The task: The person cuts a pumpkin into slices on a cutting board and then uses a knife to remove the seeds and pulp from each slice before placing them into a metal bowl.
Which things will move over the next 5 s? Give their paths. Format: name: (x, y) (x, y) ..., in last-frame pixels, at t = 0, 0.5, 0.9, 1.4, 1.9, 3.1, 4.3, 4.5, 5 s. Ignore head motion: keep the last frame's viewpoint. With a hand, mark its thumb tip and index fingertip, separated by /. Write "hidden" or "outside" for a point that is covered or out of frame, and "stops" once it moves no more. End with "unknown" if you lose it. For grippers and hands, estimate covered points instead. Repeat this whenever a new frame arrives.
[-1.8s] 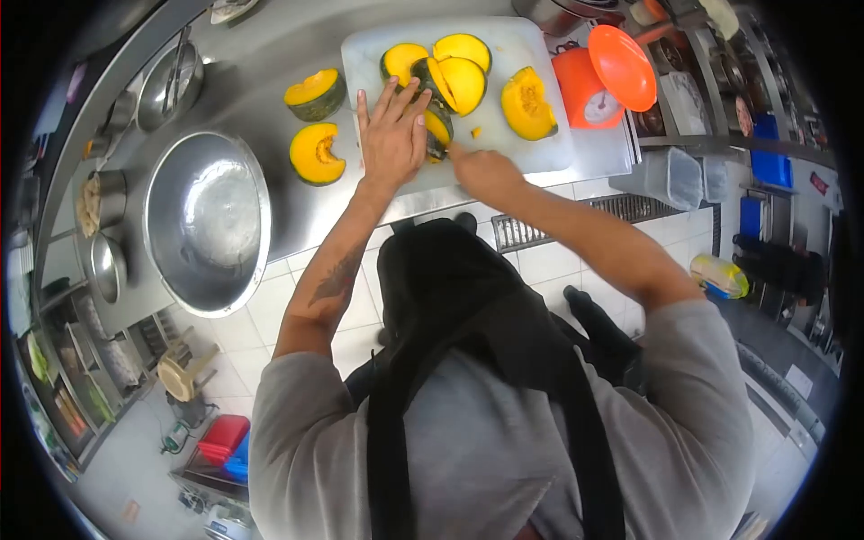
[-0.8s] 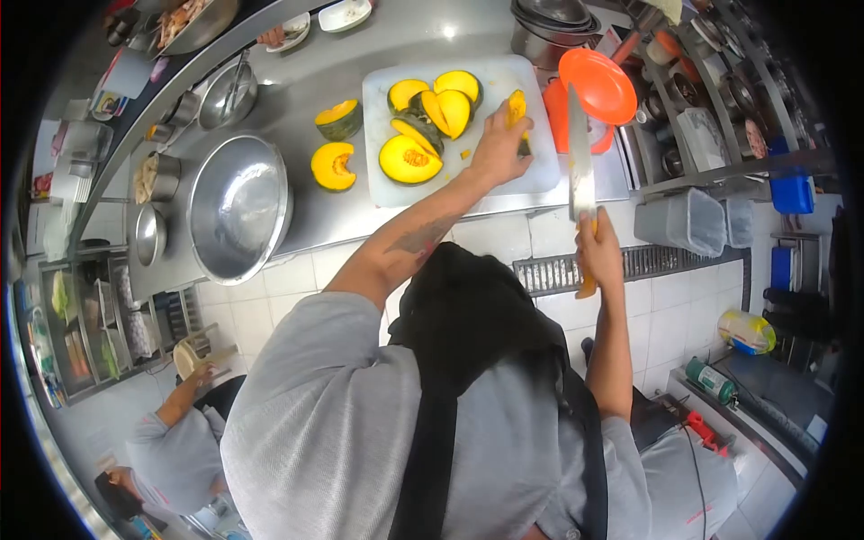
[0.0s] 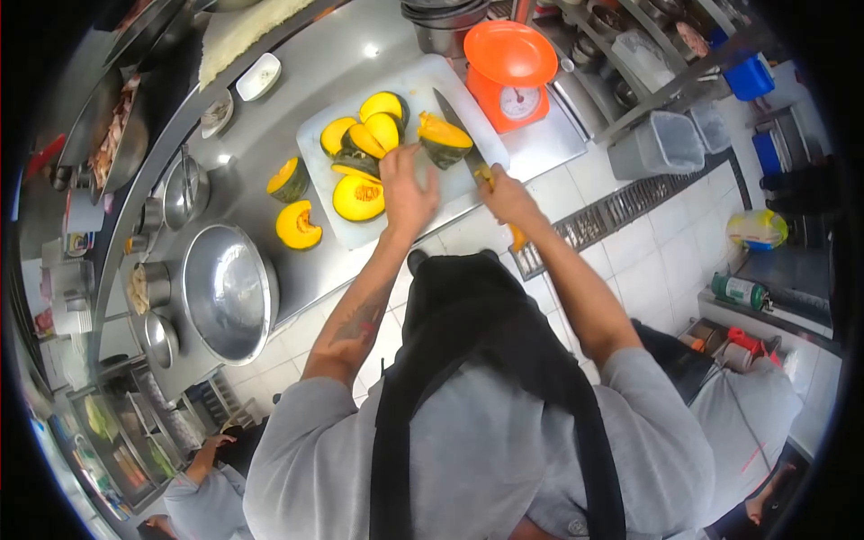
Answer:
large knife with orange handle: (474, 158) (496, 163) (491, 170) (493, 127) (460, 116) (448, 134) (470, 142) (461, 181) (397, 223)
left hand: (432, 172)/(418, 141) (457, 137)/(444, 136) (463, 137)/(430, 127) (442, 131)/(430, 119) (442, 125)/(431, 112) (445, 59)/(443, 69) (333, 179)/(318, 168) (294, 193)/(275, 180) (292, 183)/(268, 169)
right hand: (483, 182)/(492, 182) (501, 186)/(509, 190) (501, 185)/(511, 185) (525, 153)/(534, 144) (490, 119)/(504, 119) (480, 163)/(480, 156) (490, 169)/(497, 169) (491, 203)/(499, 200) (428, 221)/(431, 212)

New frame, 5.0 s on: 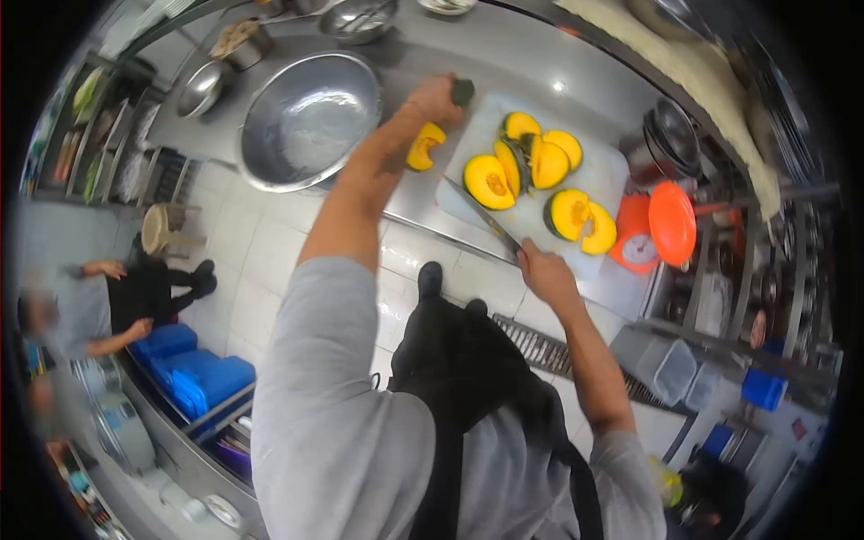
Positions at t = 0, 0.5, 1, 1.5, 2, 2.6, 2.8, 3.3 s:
large knife with orange handle: (499, 232) (520, 219) (517, 225) (541, 192) (543, 218) (527, 204) (529, 201) (531, 197)
green-skinned pumpkin chunk: (459, 92) (469, 165) (477, 192) (508, 191) (508, 189) (506, 181) stops
left hand: (459, 114)/(454, 84) (448, 165)/(484, 143) (462, 201)/(486, 175) (504, 199)/(501, 175) (514, 198)/(505, 175) (500, 95)/(503, 96) (535, 106)/(533, 116) (534, 109)/(531, 113)
right hand: (521, 257)/(528, 253) (532, 239)/(533, 242) (529, 249)/(536, 248) (555, 234)/(564, 232) (570, 263)/(579, 261) (548, 248)/(551, 240) (550, 244)/(553, 234) (548, 233)/(547, 226)

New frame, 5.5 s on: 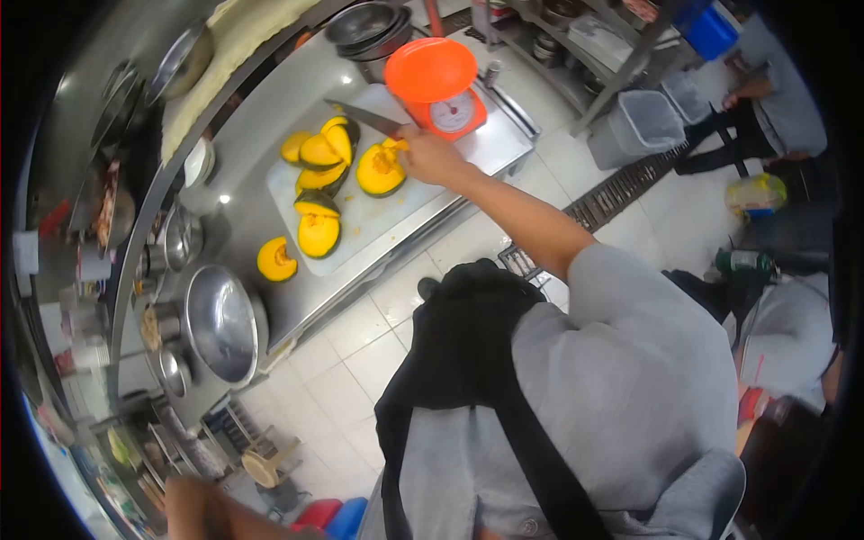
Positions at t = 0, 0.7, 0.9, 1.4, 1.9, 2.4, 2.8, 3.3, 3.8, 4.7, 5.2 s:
large knife with orange handle: (381, 124) (416, 209) (386, 235) (342, 262) (336, 270) (334, 276) (327, 279) (308, 270) (301, 280) (309, 285) (322, 278)
green-skinned pumpkin chunk: (317, 225) (320, 210) stops
crescent pumpkin slice: (275, 261) (275, 261) (275, 261) (284, 260) (282, 257) (282, 261) (280, 264) (295, 259) (299, 263) (302, 258) (305, 257)
right hand: (405, 153)/(404, 133) (448, 229)/(447, 214) (408, 262)/(415, 248) (365, 283)/(370, 270) (364, 290)/(349, 260) (363, 298)/(347, 268) (344, 287)/(330, 261) (338, 294)/(318, 263) (336, 302)/(313, 272) (353, 314)/(324, 287) (354, 298)/(337, 272)

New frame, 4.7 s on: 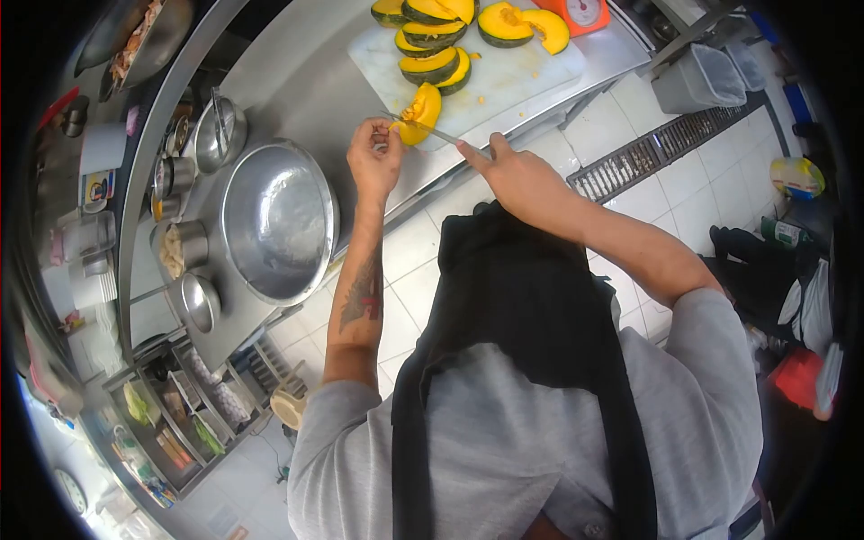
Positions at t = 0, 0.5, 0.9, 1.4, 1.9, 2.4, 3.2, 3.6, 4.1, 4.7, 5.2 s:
large knife with orange handle: (445, 138) (479, 122) (478, 136) (461, 153) (444, 147) (499, 88) (555, 96) (552, 62) (534, 57) (365, 94) (431, 70)
small steel bowl: hidden hidden hidden hidden hidden hidden hidden hidden (321, 71) (334, 108) (334, 108)
left hand: (398, 128)/(390, 125) (413, 127)/(398, 118) (395, 122)/(387, 113) (390, 124)/(381, 115) (394, 129)/(385, 123) (382, 124)/(349, 100) unknown
right hand: (506, 178)/(467, 141) (524, 150)/(501, 116) (523, 167)/(500, 136) (485, 165)/(469, 145) (463, 154)/(444, 132) (516, 95)/(499, 69) (580, 118)/(564, 89) (577, 84)/(560, 58) (558, 71)/(539, 45) (374, 88)/(363, 79) (459, 91)/(455, 64)

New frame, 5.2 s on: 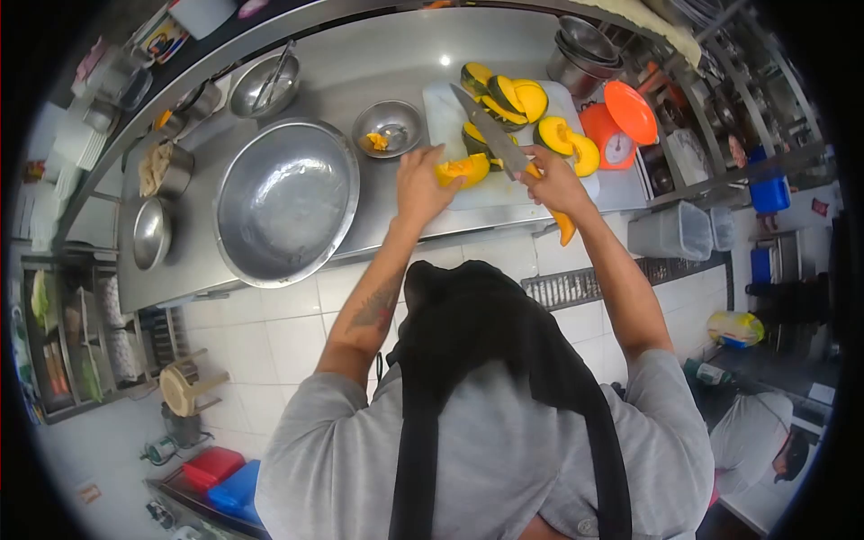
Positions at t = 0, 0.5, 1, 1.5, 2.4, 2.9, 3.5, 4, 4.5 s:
large knife with orange handle: (504, 148) (519, 150) (529, 153) (515, 149) (498, 218) (490, 229) (487, 184) (458, 145) (544, 190)
crescent pumpkin slice: (463, 171) (473, 170) (467, 172) (467, 172) (465, 176) (463, 174) (446, 171) (444, 173) (465, 168)
left hand: (458, 175)/(438, 147) (464, 182)/(468, 177) (408, 113)/(408, 106) (456, 184)/(450, 172) (444, 178)/(441, 167) (436, 177)/(433, 167) (432, 179)/(427, 165) (394, 133)/(377, 123) (457, 186)/(443, 169)
right hand: (517, 175)/(521, 154) (524, 170)/(527, 153) (532, 174)/(535, 155) (521, 179)/(525, 156) (519, 252)/(515, 222) (505, 251)/(499, 225) (502, 204)/(492, 179) (478, 155)/(466, 136) (561, 226)/(563, 211)

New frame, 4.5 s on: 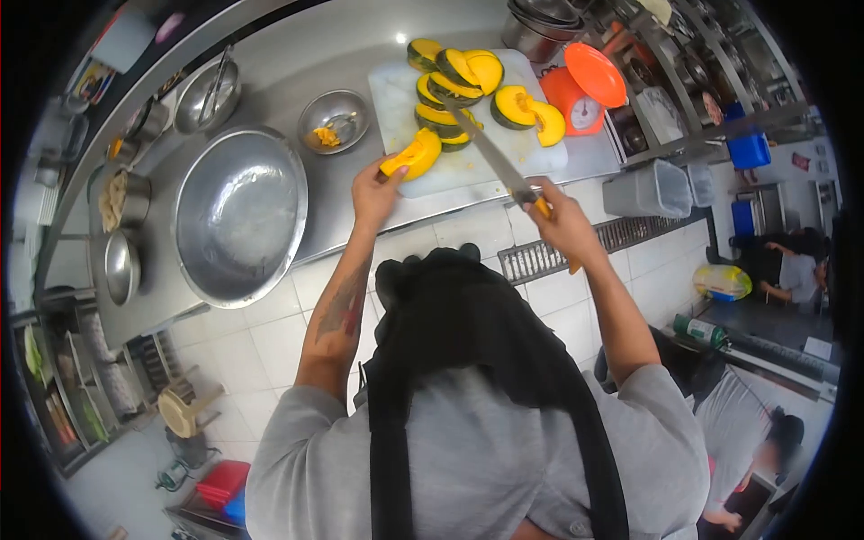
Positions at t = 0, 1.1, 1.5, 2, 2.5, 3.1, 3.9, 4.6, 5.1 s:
large knife with orange handle: (505, 169) (501, 176) (498, 184) (507, 162) (480, 147) (493, 167) (482, 158) (467, 139) (481, 150)
crescent pumpkin slice: (414, 155) (446, 135) (454, 144) (459, 140) (449, 133) (448, 135) (450, 135) (430, 129) (472, 130)
left hand: (411, 174)/(396, 157) (443, 156)/(436, 127) (444, 168)/(436, 140) (445, 161)/(440, 136) (432, 150)/(425, 132) (432, 153)/(431, 137) (434, 158)/(433, 137) (416, 146)/(403, 132) (456, 151)/(440, 124)
right hand: (527, 207)/(528, 189) (516, 212)/(523, 208) (516, 214)/(519, 208) (544, 195)/(532, 179) (505, 176)/(499, 169) (534, 206)/(531, 195) (520, 183)/(511, 177) (499, 182)/(492, 174) (516, 189)/(509, 173)

